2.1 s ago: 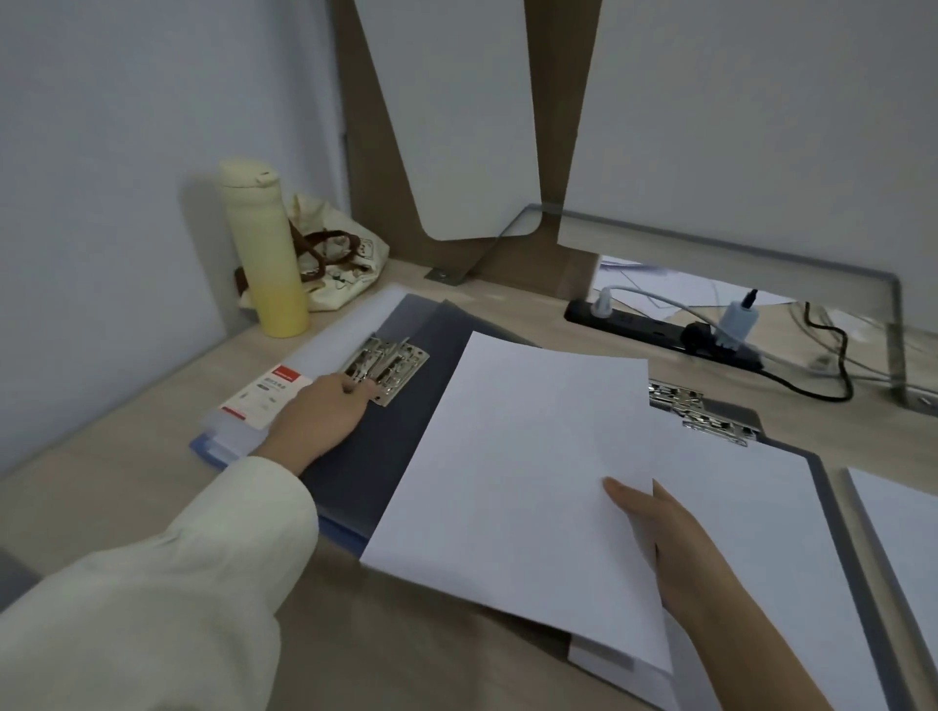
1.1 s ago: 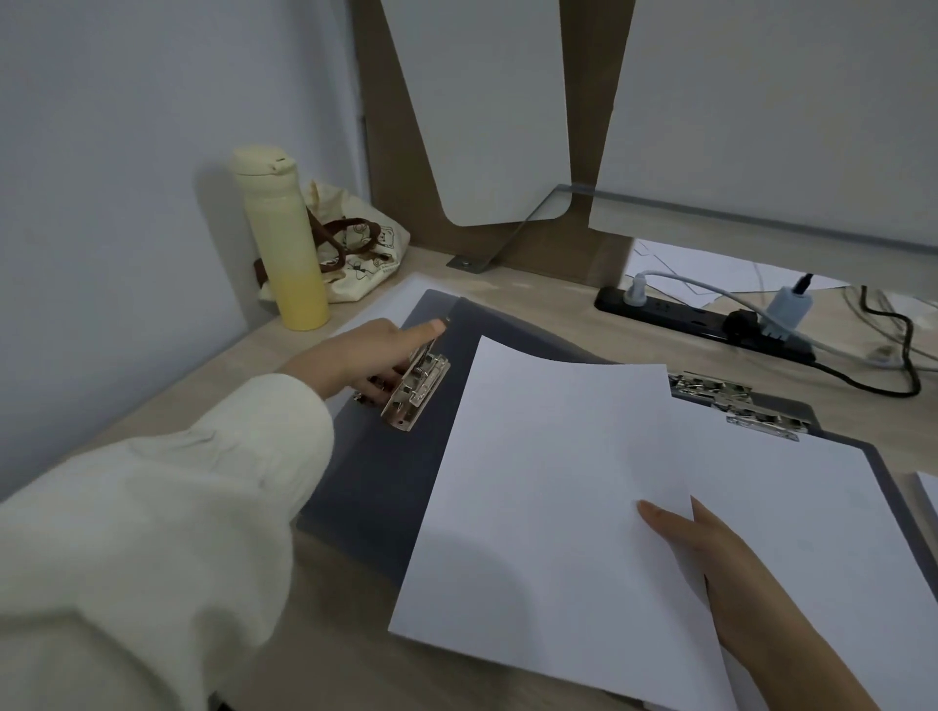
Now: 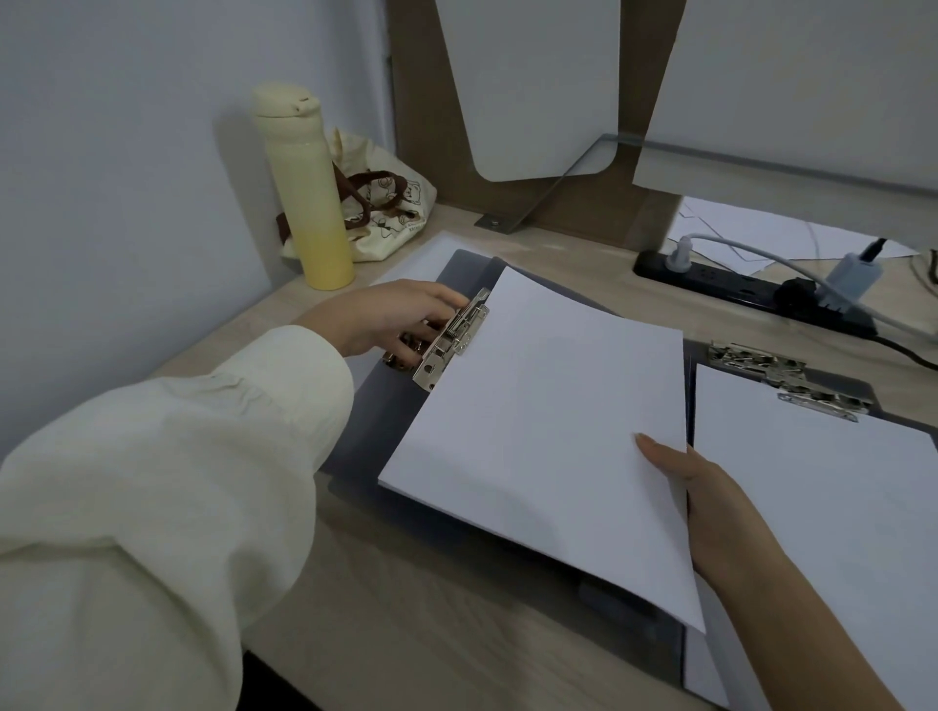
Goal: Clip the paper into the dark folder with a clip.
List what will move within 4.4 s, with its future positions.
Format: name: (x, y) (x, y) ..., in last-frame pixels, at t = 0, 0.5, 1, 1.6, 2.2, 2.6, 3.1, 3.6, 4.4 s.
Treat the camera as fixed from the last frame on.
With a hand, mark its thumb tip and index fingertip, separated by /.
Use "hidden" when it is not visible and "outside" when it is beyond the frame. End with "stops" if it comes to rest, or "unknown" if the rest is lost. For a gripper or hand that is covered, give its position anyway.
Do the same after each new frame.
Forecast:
dark gray clip folder: (689, 491) (683, 494) (681, 492) (683, 496) (681, 491) (681, 482) (730, 518) outside outside
sheaf of white paper: (554, 425) (544, 429) (546, 426) (546, 429) (545, 426) (538, 429) (656, 421) hidden hidden
left hand: (454, 313)/(480, 309) (457, 307)/(479, 308) (456, 318)/(461, 325) (452, 318)/(450, 352) (442, 367)/(437, 382) (429, 374)/(433, 397) (608, 323)/(649, 311) (818, 551)/(782, 480) (831, 484)/(809, 465)
right hand: (633, 440)/(610, 429) (619, 443)/(611, 422) (617, 443)/(613, 422) (614, 444)/(610, 423) (613, 442)/(607, 421) (619, 443)/(629, 425) (698, 420)/(654, 408) outside outside

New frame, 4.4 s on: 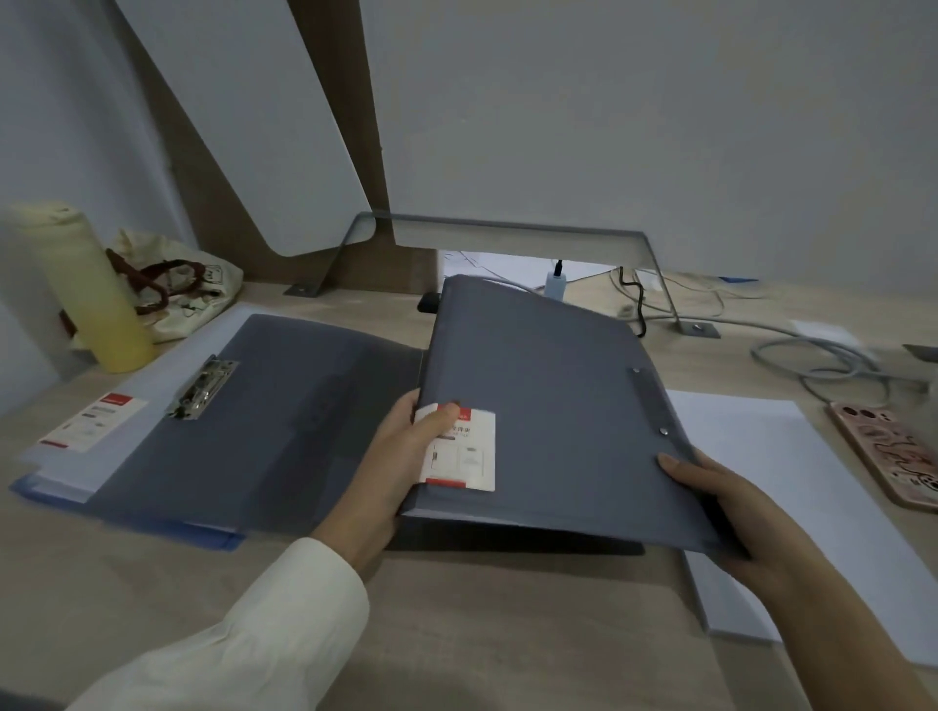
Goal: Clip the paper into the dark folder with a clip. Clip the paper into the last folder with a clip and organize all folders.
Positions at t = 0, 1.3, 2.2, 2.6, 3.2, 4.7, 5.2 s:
dark gray clip folder: (554, 418) (548, 434) (453, 461) hidden hidden hidden hidden
dark gray clip folder: (344, 432) (326, 340) (361, 435) stops
left hand: (456, 405)/(460, 401) (314, 375)/(318, 353) (361, 519)/(410, 461) (386, 560)/(416, 499) (437, 557)/(429, 478) (696, 487)/(700, 456) (696, 503)/(693, 460)
right hand: (654, 461)/(629, 438) (628, 473)/(614, 444) (565, 477)/(536, 474) (570, 469)/(531, 468) (566, 444)/(577, 436) (718, 469)/(703, 473) (721, 479)/(715, 490)

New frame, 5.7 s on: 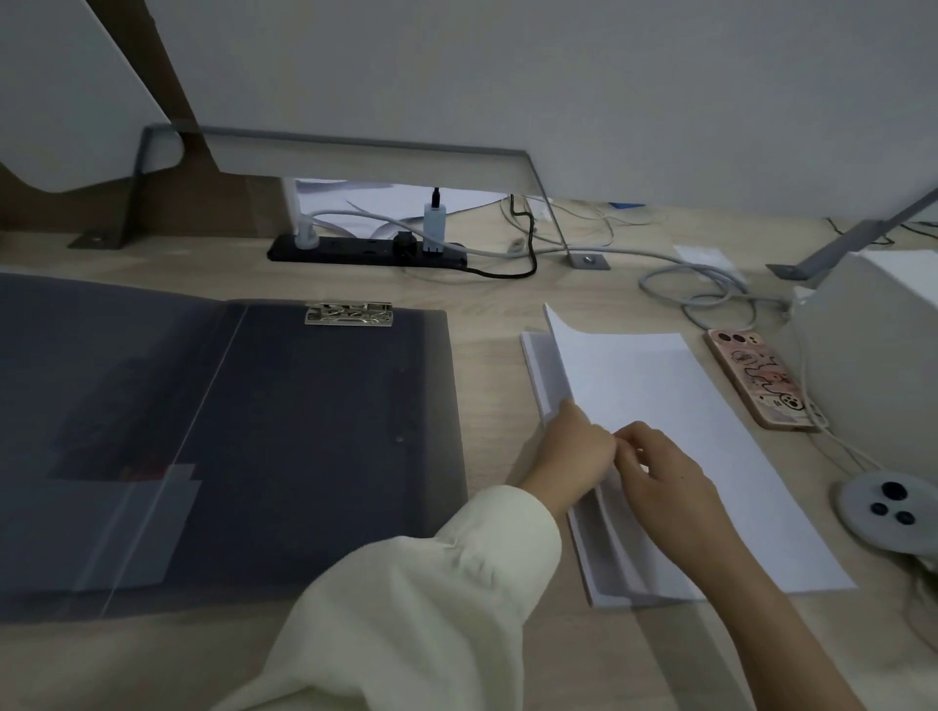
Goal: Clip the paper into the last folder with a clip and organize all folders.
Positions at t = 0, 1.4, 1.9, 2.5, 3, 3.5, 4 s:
sheaf of white paper: (682, 447) (295, 461) (296, 457) (338, 459) (332, 460) (344, 449) (344, 445)
left hand: (596, 422)/(585, 409) (226, 429)/(228, 444) (231, 434)/(208, 458) (223, 429)/(234, 435) (218, 431)/(235, 434) (233, 408)/(226, 426) (219, 402)/(200, 418)
right hand: (619, 439)/(604, 452) (313, 318)/(315, 298) (319, 317)/(315, 300) (428, 338)/(431, 330) (440, 380)/(448, 405) (443, 388)/(455, 398) (435, 374)/(438, 376)

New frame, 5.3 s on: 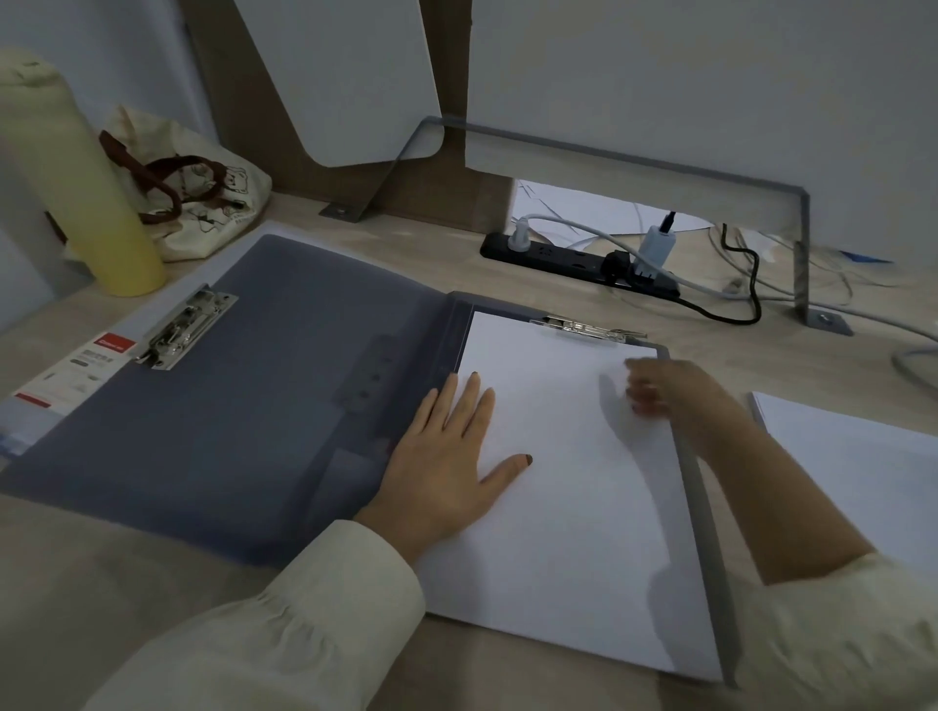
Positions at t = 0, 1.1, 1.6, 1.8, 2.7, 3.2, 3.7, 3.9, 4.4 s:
dark gray clip folder: (410, 422) (410, 422) (410, 422) (410, 422) (410, 422) (410, 422) (410, 422) (410, 422) (255, 398)
sheaf of white paper: (564, 472) (554, 466) (597, 438) stops
sheaf of white paper: (872, 484) (872, 484) (872, 484) (872, 484) (853, 577) (936, 517) (663, 395) (527, 407) (396, 408)
left hand: (524, 449)/(491, 371) (520, 443)/(481, 413) (524, 434)/(495, 392) (550, 457)/(534, 404) (805, 570)/(755, 510) (867, 476)/(795, 441) (546, 336)/(540, 314) (424, 374)/(409, 345) (166, 332)/(144, 320)
right hand: (621, 360)/(611, 365) (538, 339)/(534, 311) (571, 363)/(569, 340) (706, 414)/(698, 390) outside outside (834, 377)/(767, 354) (629, 352)/(607, 337) (462, 392)/(449, 368)

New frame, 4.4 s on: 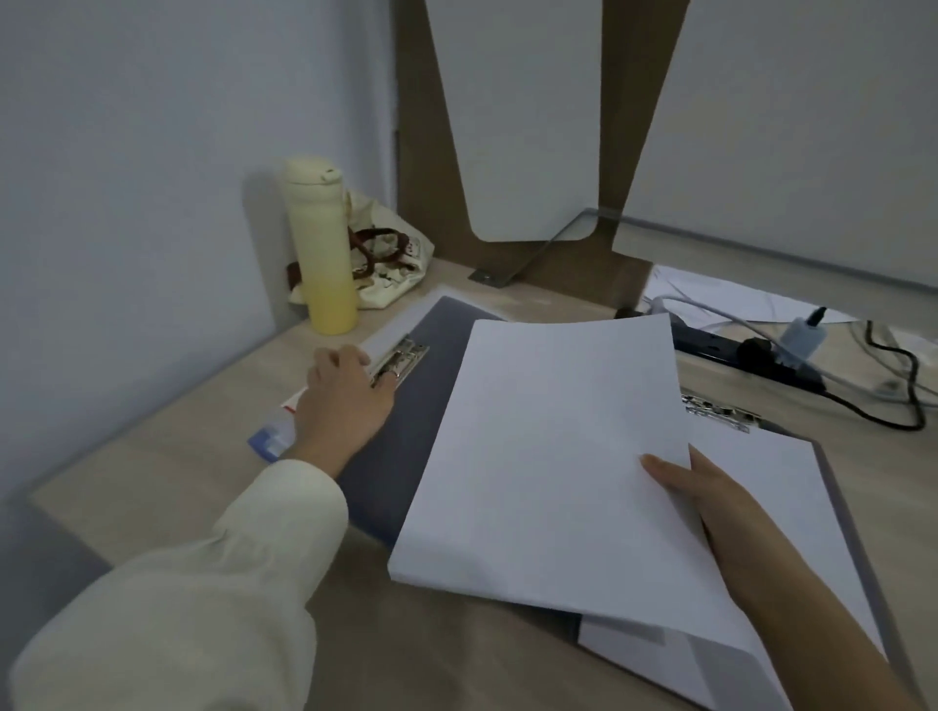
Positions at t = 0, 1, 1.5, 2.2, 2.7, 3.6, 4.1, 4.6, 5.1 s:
dark gray clip folder: (418, 432) (648, 516) (647, 519) (662, 517) (664, 511) (648, 505) (645, 512) stops
sheaf of white paper: (557, 462) (544, 501) (543, 502) (553, 497) (554, 481) (531, 486) (532, 473) stops
left hand: (389, 371)/(368, 358) (380, 457)/(381, 484) (395, 429)/(401, 471) (413, 380)/(413, 386) (413, 381)/(413, 386) (411, 398)/(419, 400) (410, 693)/(382, 521) (400, 645)/(389, 539) (394, 652)/(392, 553)
right hand: (641, 458)/(628, 435) (615, 494)/(604, 477) (613, 498)/(596, 475) (615, 500)/(600, 475) (616, 490)/(616, 473) (596, 485)/(584, 471) (598, 477)/(615, 437) stops

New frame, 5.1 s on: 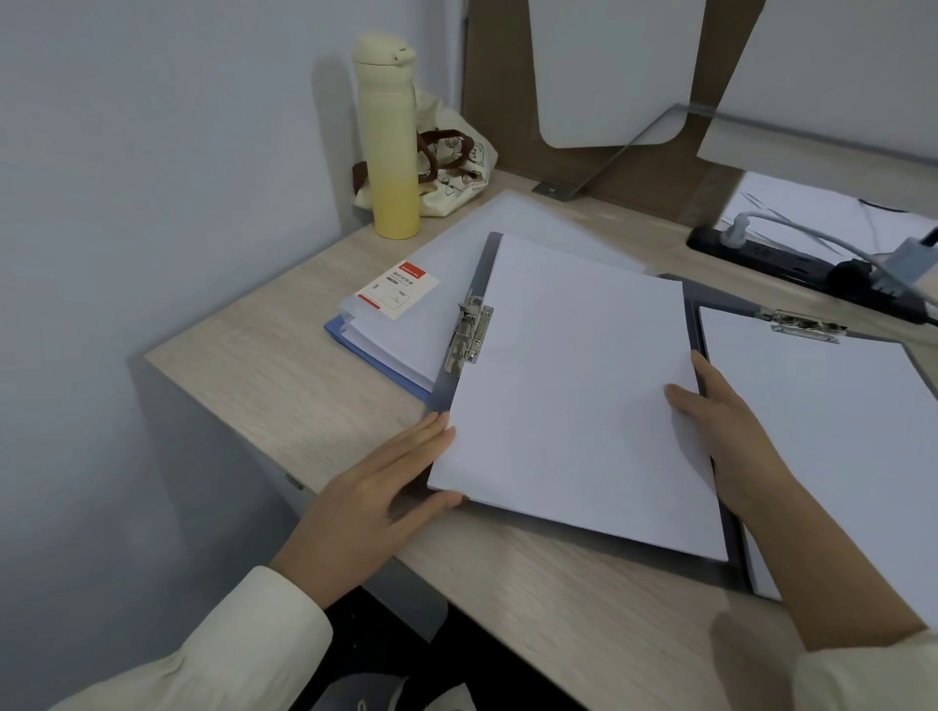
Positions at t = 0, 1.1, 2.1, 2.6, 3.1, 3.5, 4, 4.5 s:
dark gray clip folder: (709, 415) (707, 415) (709, 417) (707, 417) (715, 415) (739, 418) outside (826, 459)
sheaf of white paper: (583, 386) (579, 394) (580, 393) (582, 392) (576, 392) (651, 356) hidden hidden
left hand: (465, 496)/(460, 424) (458, 300)/(463, 305) (473, 294)/(455, 347) (469, 353)/(477, 371) (453, 350)/(468, 379) (607, 226)/(627, 241) (899, 449)/(868, 395) (695, 428)/(659, 386)
right hand: (664, 383)/(683, 347) (666, 387)/(682, 346) (665, 385)/(681, 349) (666, 386)/(682, 347) (654, 395)/(675, 361) (674, 370)/(654, 373) outside outside/(932, 536)

